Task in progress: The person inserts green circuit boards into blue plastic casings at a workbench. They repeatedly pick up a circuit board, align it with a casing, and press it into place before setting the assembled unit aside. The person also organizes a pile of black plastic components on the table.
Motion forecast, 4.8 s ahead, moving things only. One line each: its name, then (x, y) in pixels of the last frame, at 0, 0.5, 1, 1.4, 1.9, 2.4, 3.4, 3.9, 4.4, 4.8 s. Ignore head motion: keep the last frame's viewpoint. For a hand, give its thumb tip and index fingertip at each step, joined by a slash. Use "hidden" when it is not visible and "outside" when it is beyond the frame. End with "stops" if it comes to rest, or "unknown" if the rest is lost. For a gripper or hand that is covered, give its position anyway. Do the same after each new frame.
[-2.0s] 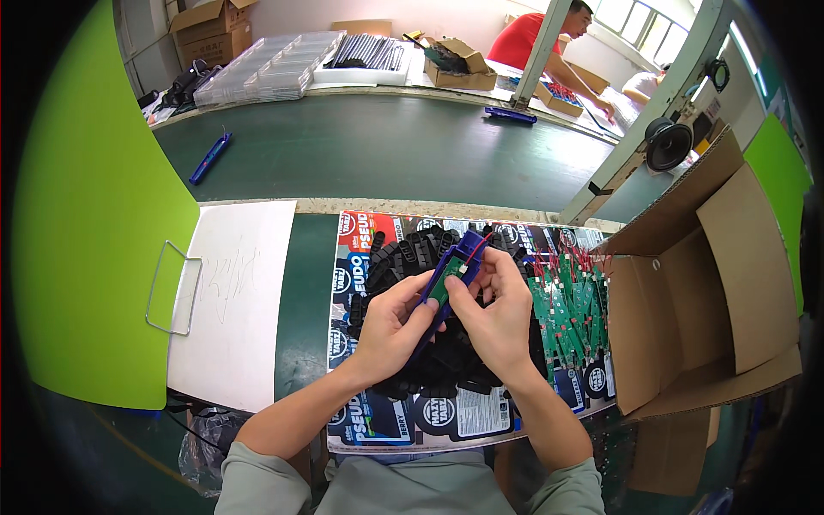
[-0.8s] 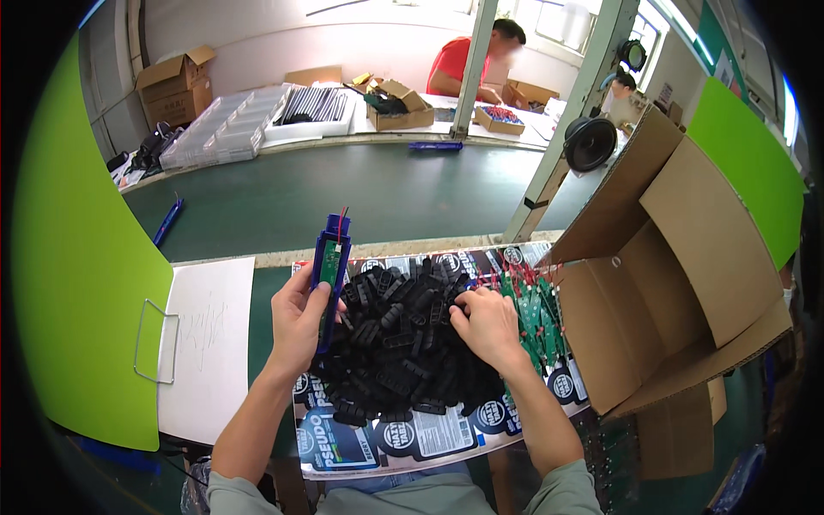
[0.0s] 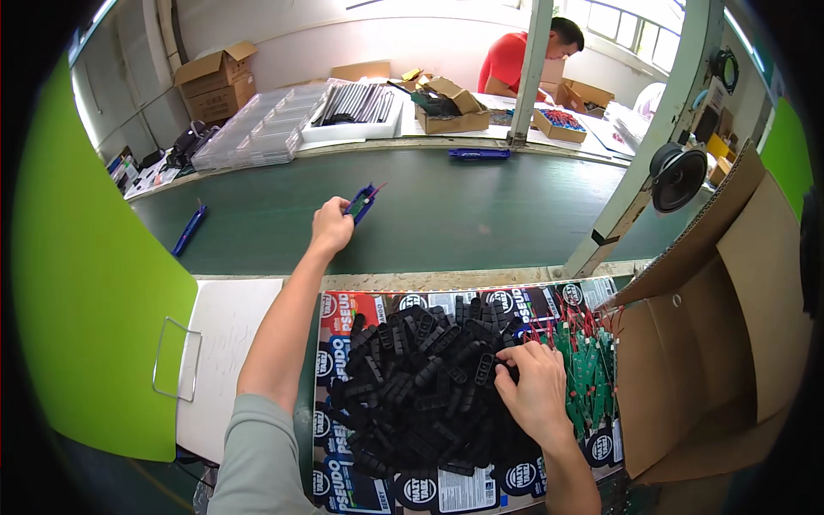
blue plastic casing with circuit board: (359, 206) (334, 215) (242, 252) stops
blue plastic casing: (479, 153) (479, 153) (479, 153) (479, 153) (454, 142) (437, 155) (319, 411) (326, 383) (343, 393) (381, 424)
black plastic button insert: hidden (526, 335) (541, 444) (534, 457) hidden hidden (514, 392) (399, 357) (398, 372) (407, 371)
left hand: (345, 215)/(347, 206) (318, 222)/(316, 210) (309, 225)/(311, 217) (424, 204)/(418, 184) (444, 175)/(437, 160) (437, 169)/(425, 166) (387, 365)/(383, 296) (384, 372)/(388, 328) (396, 382)/(396, 348) (386, 386)/(394, 358)
right hand: (501, 368)/(504, 358) (520, 343)/(522, 331) (529, 446)/(531, 434) (523, 452)/(528, 444) (493, 509)/(498, 494) outside/(495, 499) (518, 399)/(524, 376) (417, 363)/(417, 347) (412, 362)/(427, 335) (406, 372)/(426, 348)

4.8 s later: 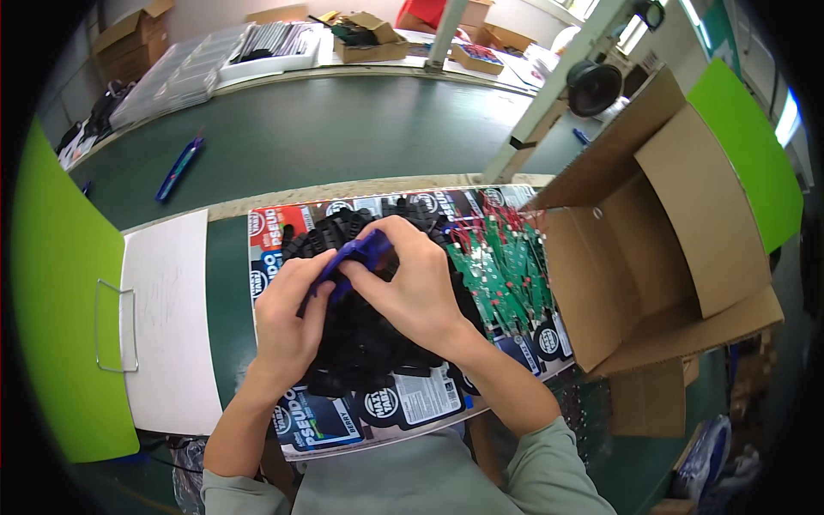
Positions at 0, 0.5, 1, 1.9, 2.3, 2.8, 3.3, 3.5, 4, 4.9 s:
blue plastic casing: (345, 264) (343, 283) (346, 285) (346, 291) (352, 288) (350, 290) (357, 298) (358, 295) (334, 276) (279, 129)
black plastic button insert: (348, 267) (346, 271) (347, 273) (359, 270) (365, 267) (365, 268) hidden hidden hidden hidden
green circuit board with wires: hidden hidden (540, 267) (397, 303) (324, 314) (317, 317) (335, 298) (342, 295) (326, 271) (284, 127)
left hand: (327, 289)/(333, 253) (342, 290)/(346, 259) (345, 289)/(351, 262) (338, 279)/(358, 251) (346, 280)/(360, 249) (347, 279)/(362, 249) (353, 287)/(371, 261) (363, 301)/(371, 262) (335, 279)/(337, 242) (276, 135)/(280, 122)
right hand: (347, 266)/(364, 239) (535, 237)/(537, 229) (528, 249)/(532, 232) (450, 268)/(450, 229) (387, 289)/(390, 254) (382, 292)/(382, 261) (379, 279)/(393, 239) (375, 273)/(412, 215) (395, 286)/(424, 234) (373, 367)/(382, 310)

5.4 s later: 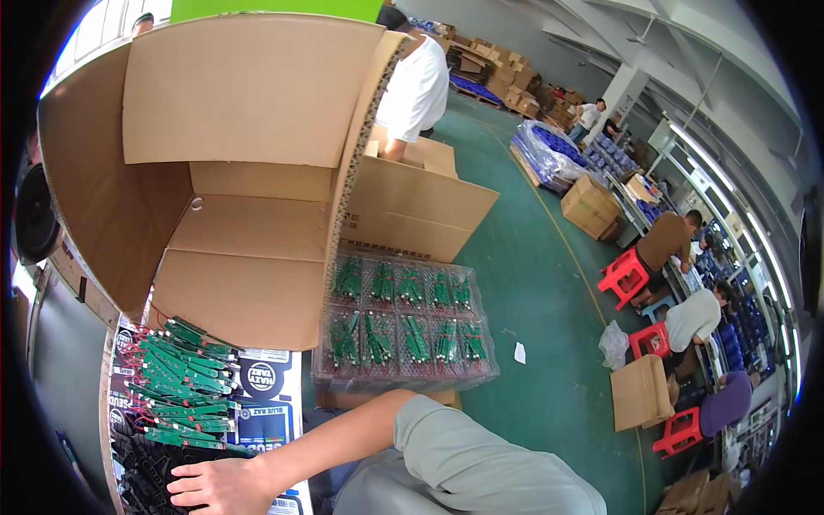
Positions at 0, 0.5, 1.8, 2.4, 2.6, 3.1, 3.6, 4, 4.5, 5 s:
right hand: outside outside/(207, 514) outside/(194, 500) (238, 498)/(202, 492) (227, 486)/(199, 487) (224, 493)/(203, 494) (221, 496)/(204, 492) (224, 492)/(204, 487) (239, 494)/(217, 493) (249, 503)/(224, 499)

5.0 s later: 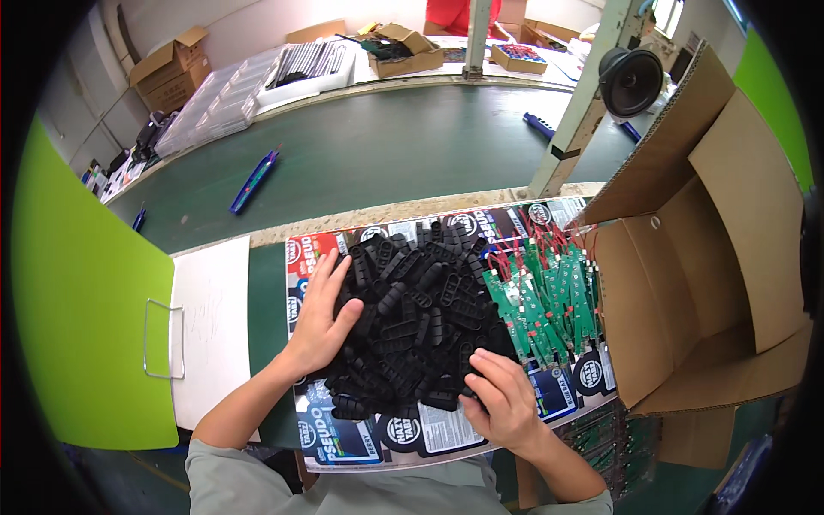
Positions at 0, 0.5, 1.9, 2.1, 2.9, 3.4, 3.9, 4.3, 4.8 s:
blue plastic casing: (542, 127) (542, 127) (439, 160) (389, 240) (352, 320) (368, 318) (357, 319) (356, 333) (365, 328)
black plastic button insert: hidden (459, 403) (518, 378) (526, 359) (461, 290) (459, 285) (392, 312) (396, 327) (370, 315)
left hand: (358, 304)/(344, 260) (378, 234)/(376, 200) (405, 176)/(403, 138) (347, 252)/(336, 207) (356, 353)/(355, 308) (382, 338)/(400, 302) (388, 339)/(388, 309) (379, 335)/(381, 323) (364, 333)/(369, 320)
right hand: (462, 394)/(469, 376) (454, 412)/(471, 392) (491, 383)/(521, 363) (503, 372)/(531, 348) (466, 291)/(464, 274) (464, 288)/(471, 263) (398, 314)/(403, 298) (401, 319)/(432, 273) (511, 285)/(525, 267)

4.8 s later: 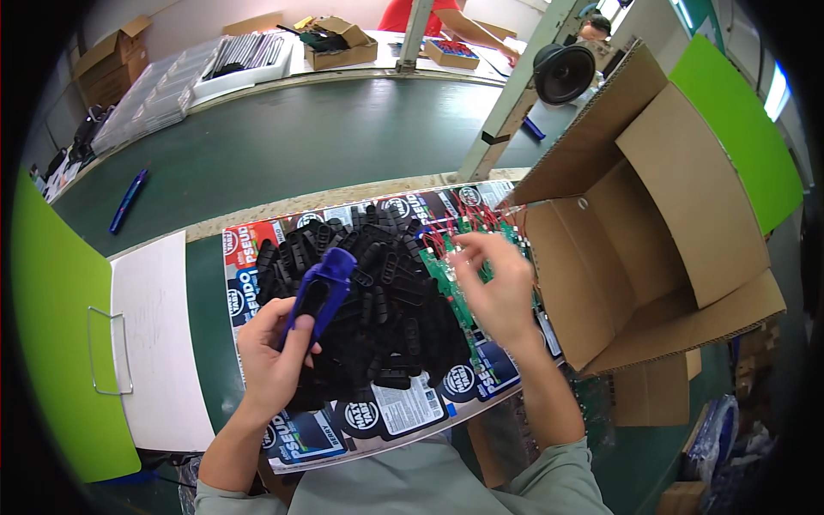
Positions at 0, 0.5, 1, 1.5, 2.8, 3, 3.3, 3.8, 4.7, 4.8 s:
blue plastic casing: (315, 301) (314, 301) (316, 307) (317, 308) (315, 306) (314, 307) (313, 309) (312, 305) (273, 309) (273, 309)
black plastic button insert: (313, 299) (311, 298) (318, 301) (315, 300) (319, 299) (319, 299) (319, 300) (321, 296) (318, 279) (318, 280)
green circuit board with wires: hidden (511, 254) (539, 241) (544, 254) (498, 271) (498, 271) (497, 281) (472, 294) (287, 330) (276, 332)
right hand: (449, 260)/(461, 242) (498, 245)/(508, 232) (528, 235)/(541, 227) (559, 214)/(571, 211) (516, 233)/(506, 221) (514, 235)/(505, 222) (506, 242)/(497, 233) (493, 248)/(490, 224) (337, 301)/(345, 268) (329, 301)/(334, 271)

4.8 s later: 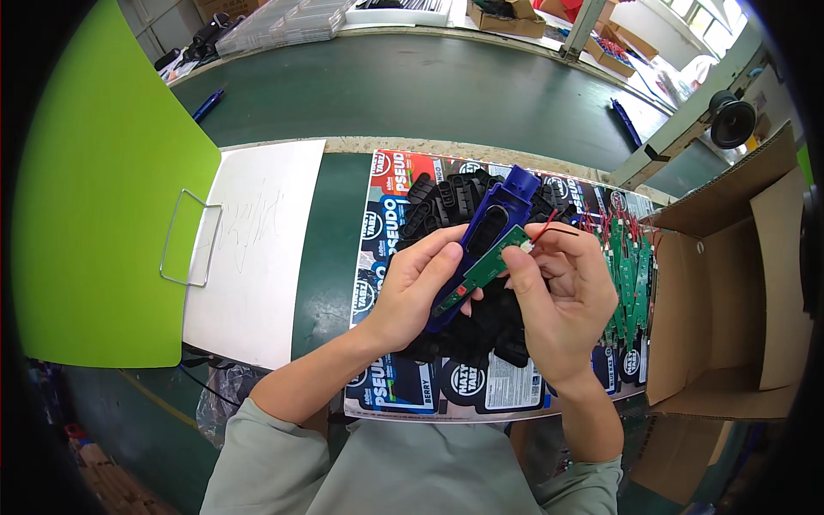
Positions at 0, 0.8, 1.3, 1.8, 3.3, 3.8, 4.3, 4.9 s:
blue plastic casing: (482, 245) (483, 255) (488, 253) (468, 243) (439, 94) (399, 97) stops
blue plastic casing: (626, 122) (626, 122) (626, 122) (626, 122) (626, 122) (626, 122) (588, 111) (579, 110)
green circuit board with wires: (482, 270) (478, 261) (487, 247) (470, 232) (438, 93) (400, 95) stops
black plastic button insert: hidden hidden hidden hidden hidden hidden (581, 281) (599, 259)
left hand: (454, 245)/(480, 230) (458, 248)/(485, 236) (474, 272)/(487, 241) (456, 260)/(467, 225) (428, 98)/(426, 93) (549, 113)/(546, 98) (570, 129)/(553, 125) (524, 149)/(515, 120)
right hand: (509, 255)/(527, 227) (501, 244)/(516, 219) (496, 238)/(533, 200) (523, 250)/(548, 218) (561, 279)/(575, 253) (565, 288)/(582, 265) (570, 288)/(591, 265) (599, 264)/(614, 249)

